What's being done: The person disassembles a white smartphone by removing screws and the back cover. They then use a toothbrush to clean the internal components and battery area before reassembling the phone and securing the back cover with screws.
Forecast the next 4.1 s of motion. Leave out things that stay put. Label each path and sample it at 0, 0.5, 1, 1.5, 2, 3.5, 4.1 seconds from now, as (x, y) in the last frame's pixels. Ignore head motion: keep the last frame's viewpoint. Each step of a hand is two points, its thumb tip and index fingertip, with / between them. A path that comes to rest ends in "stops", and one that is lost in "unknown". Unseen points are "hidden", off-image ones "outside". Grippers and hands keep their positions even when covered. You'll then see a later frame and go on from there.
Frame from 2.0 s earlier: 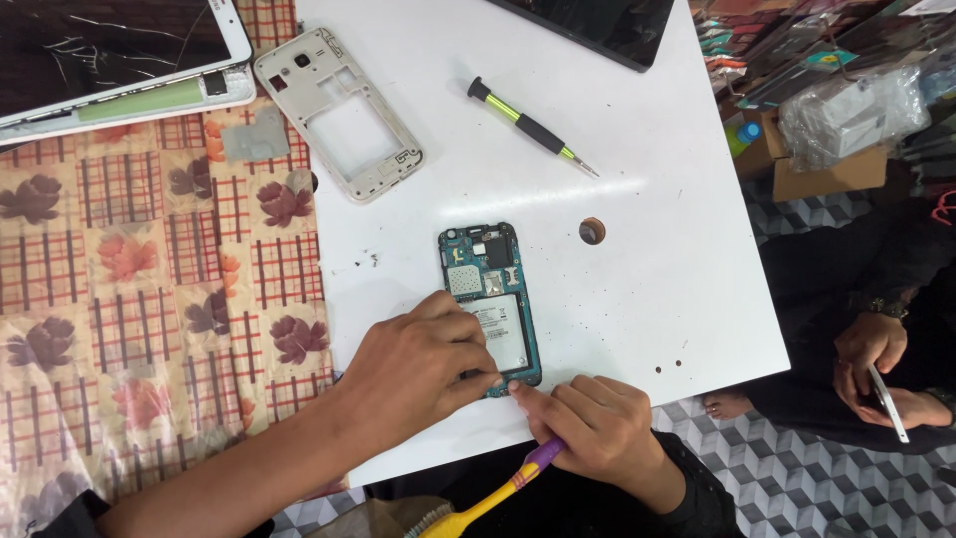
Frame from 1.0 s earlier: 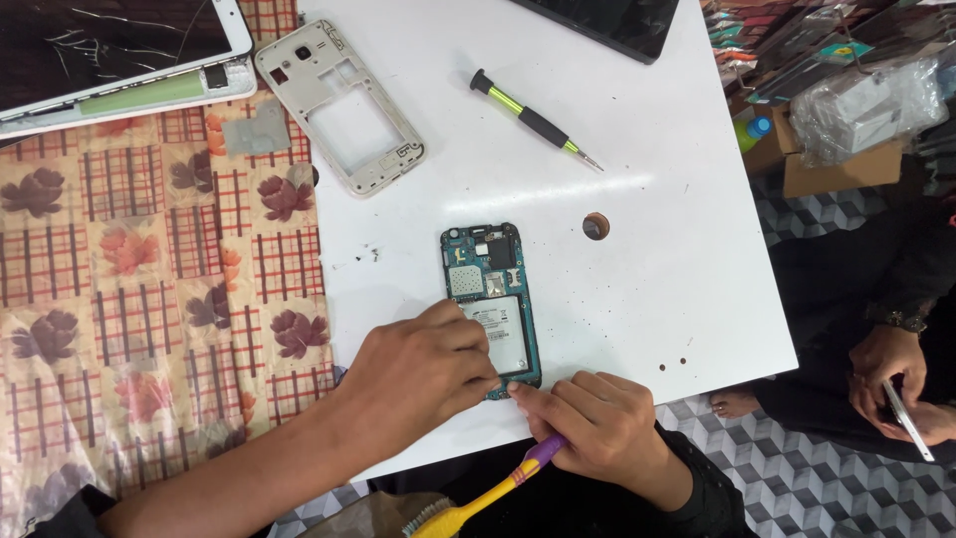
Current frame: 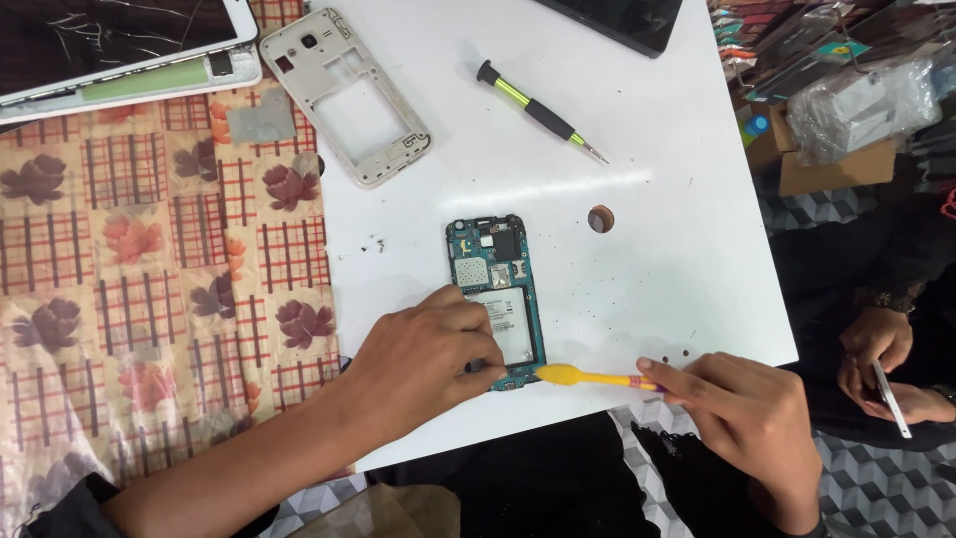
yellow and purple toothbrush: (630, 381) (615, 380) (601, 308) (595, 121) (519, 83) (525, 104) (525, 104)
white phone back frame: (345, 97) (345, 97) (345, 97) (345, 97) (345, 97) (361, 117) (541, 274)
left hand: (495, 382)/(482, 372) (498, 383)/(485, 376) (496, 383)/(485, 374) (496, 382)/(489, 374) (497, 379)/(489, 369) (385, 220)/(362, 187) (506, 396)/(476, 347)
right hand: (664, 391)/(649, 361) (637, 387)/(630, 377) (640, 325)/(612, 296) (641, 153)/(626, 108) (594, 121)/(558, 85) (546, 164)/(535, 135) (561, 224)/(544, 162)

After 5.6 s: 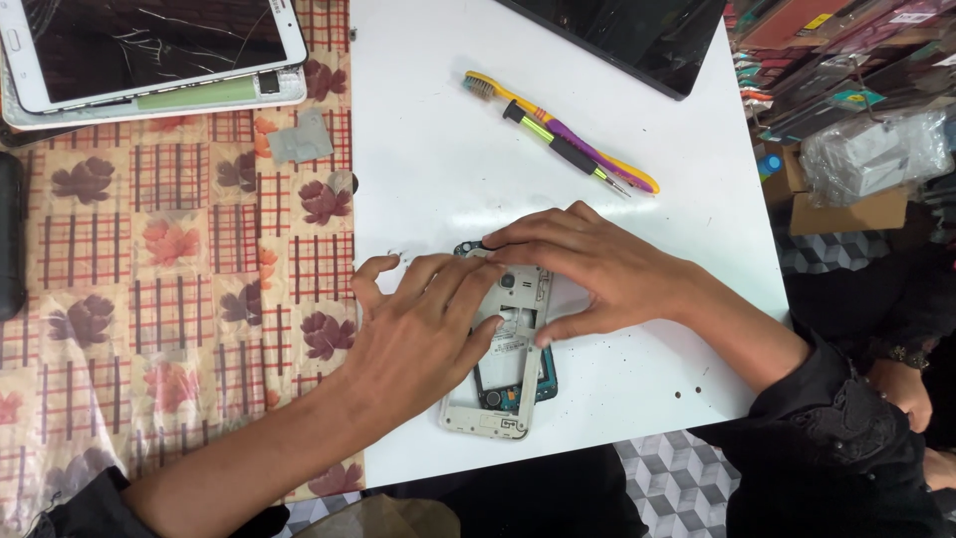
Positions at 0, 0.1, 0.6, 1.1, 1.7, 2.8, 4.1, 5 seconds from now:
opened smartphone body: (505, 329) (505, 329) (505, 329) (505, 329) (500, 348) (512, 339) (505, 327) (553, 293)
white phone back frame: (497, 347) (498, 347) (501, 342) (497, 335) (498, 344) (512, 337) (505, 324) (549, 278)
left hand: (495, 321)/(491, 271) (499, 334)/(493, 267) (497, 344)/(502, 258) (494, 327)/(470, 243) (487, 345)/(461, 256) (498, 320)/(485, 315) (478, 280)/(497, 287) (510, 327)/(502, 286)
right hand: (543, 353)/(498, 263) (552, 362)/(500, 261) (540, 329)/(505, 240) (524, 290)/(496, 245) (520, 299)/(494, 249) (542, 312)/(527, 294) (553, 409)/(559, 410) (631, 276)/(636, 248)

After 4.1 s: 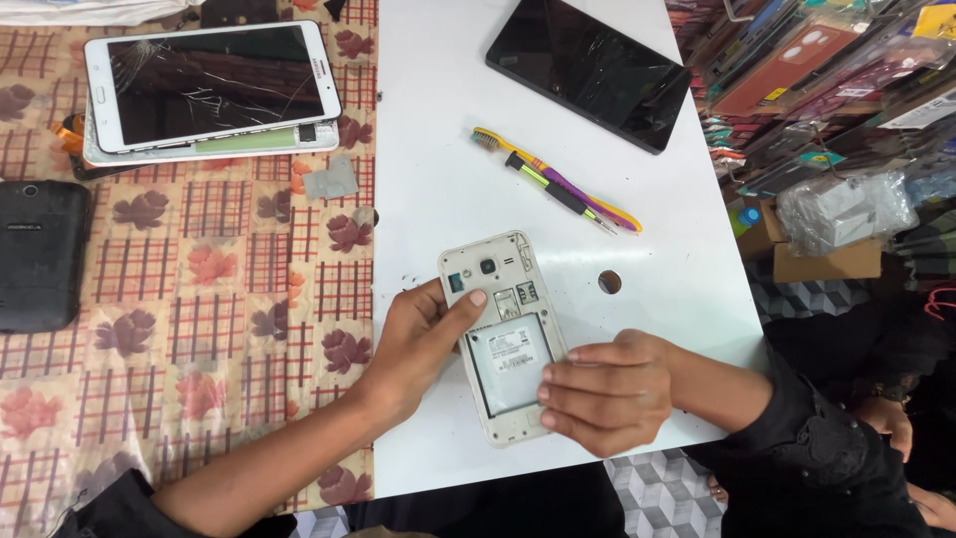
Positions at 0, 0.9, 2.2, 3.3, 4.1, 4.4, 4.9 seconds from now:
opened smartphone body: (503, 338) (546, 307) (522, 336) (527, 321) (500, 297) (518, 264) (514, 268)
white phone back frame: (503, 338) (542, 296) (521, 333) (526, 311) (499, 297) (518, 264) (514, 268)
left hand: (480, 297)/(497, 306) (508, 337)/(502, 302) (511, 359)/(501, 337) (481, 326)/(498, 304) (428, 272)/(452, 256) (415, 261)/(436, 256) (383, 260)/(381, 262)
right hand: (546, 412)/(552, 413) (615, 293)/(620, 271) (530, 341)/(539, 326) (550, 325)/(563, 299) (533, 346)/(514, 341) (547, 291)/(513, 301) (545, 360)/(540, 317)

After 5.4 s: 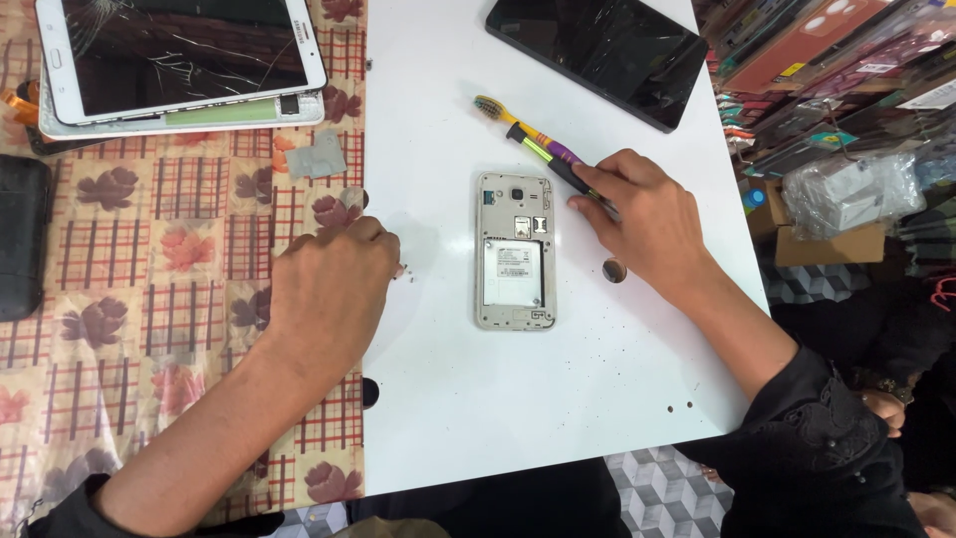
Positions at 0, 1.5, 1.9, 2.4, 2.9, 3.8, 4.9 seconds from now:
green and black screwdriver: (565, 170) (620, 263) (616, 292) (611, 315) (619, 346) (553, 330) (550, 323)
left hand: (379, 265)/(373, 264) (502, 341)/(505, 314) (510, 347)/(513, 319) (509, 351)/(515, 323) (507, 352)/(520, 324) (465, 292)/(467, 243) (372, 265)/(382, 262)
right hand: (575, 205)/(577, 172) (585, 302)/(699, 211) (573, 320)/(690, 257) (574, 342)/(643, 275) (584, 373)/(572, 340) (545, 349)/(599, 315) (538, 354)/(587, 310)

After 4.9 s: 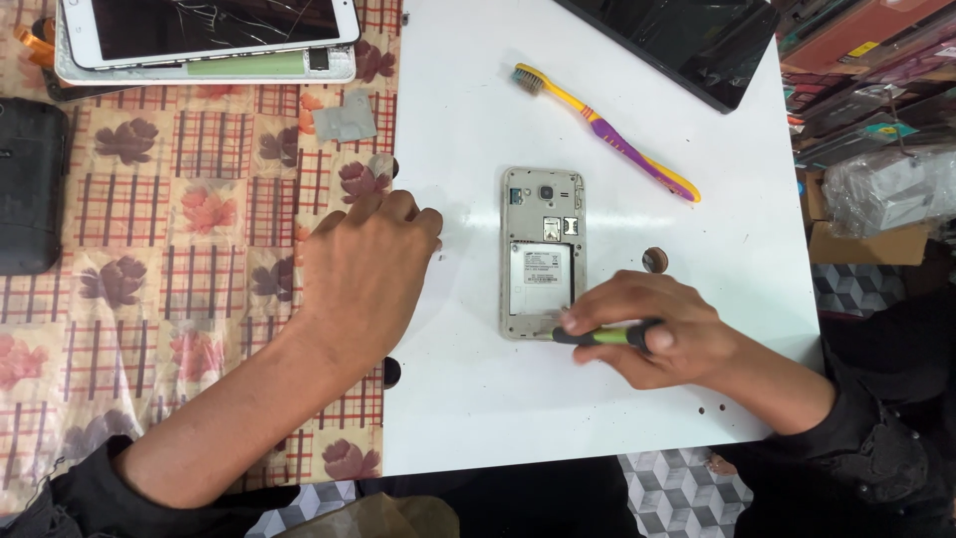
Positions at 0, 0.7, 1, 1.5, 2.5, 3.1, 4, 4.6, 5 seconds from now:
green and black screwdriver: (605, 336) (599, 353) (598, 345) (588, 328) (597, 346) (599, 361) (591, 416) (584, 391) (580, 385)
left hand: (397, 242)/(409, 240) (444, 248)/(446, 238) (492, 278)/(485, 269) (509, 307)/(524, 288) (496, 324)/(523, 310) stops
right hand: (571, 352)/(642, 321) (577, 377)/(629, 360) (573, 370)/(623, 350) (582, 352)/(630, 315) (580, 368)/(624, 346) (566, 370)/(603, 365) (563, 422)/(591, 407) (579, 401)/(556, 369) (625, 393)/(551, 364)

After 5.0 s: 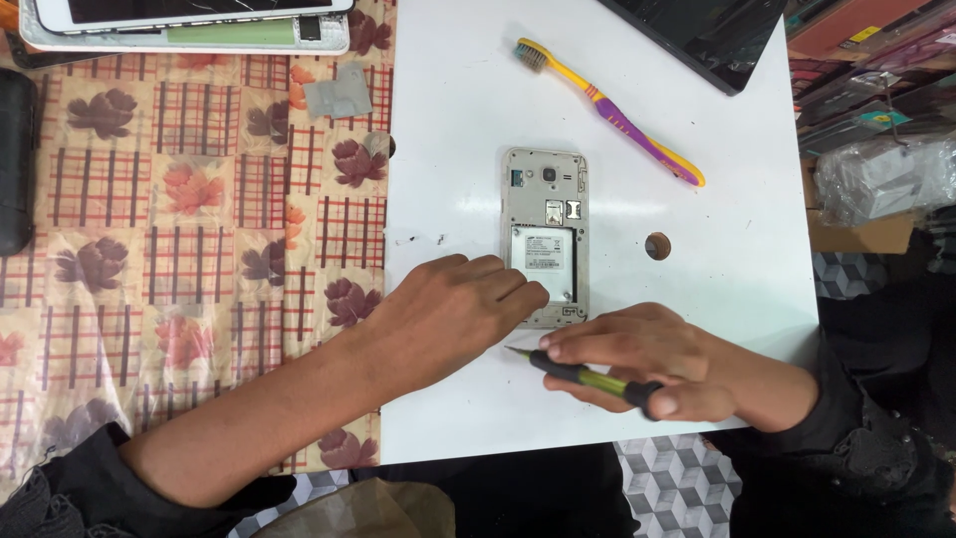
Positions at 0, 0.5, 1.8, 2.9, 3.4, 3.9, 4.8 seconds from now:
green and black screwdriver: (590, 380) (595, 400) (596, 408) (652, 368) (642, 365) (645, 337) (666, 329)
left hand: (497, 315)/(527, 299) (500, 316)/(528, 302) (502, 316)/(525, 300) (426, 342)/(479, 350) (420, 359)/(497, 361) (428, 255)/(457, 255) (523, 301)/(540, 276)
right hand: (637, 389)/(560, 358) (618, 404)/(566, 375) (653, 420)/(567, 388) (741, 373)/(623, 358) (725, 364)/(617, 356) (679, 357)/(609, 328) (620, 353)/(632, 306)

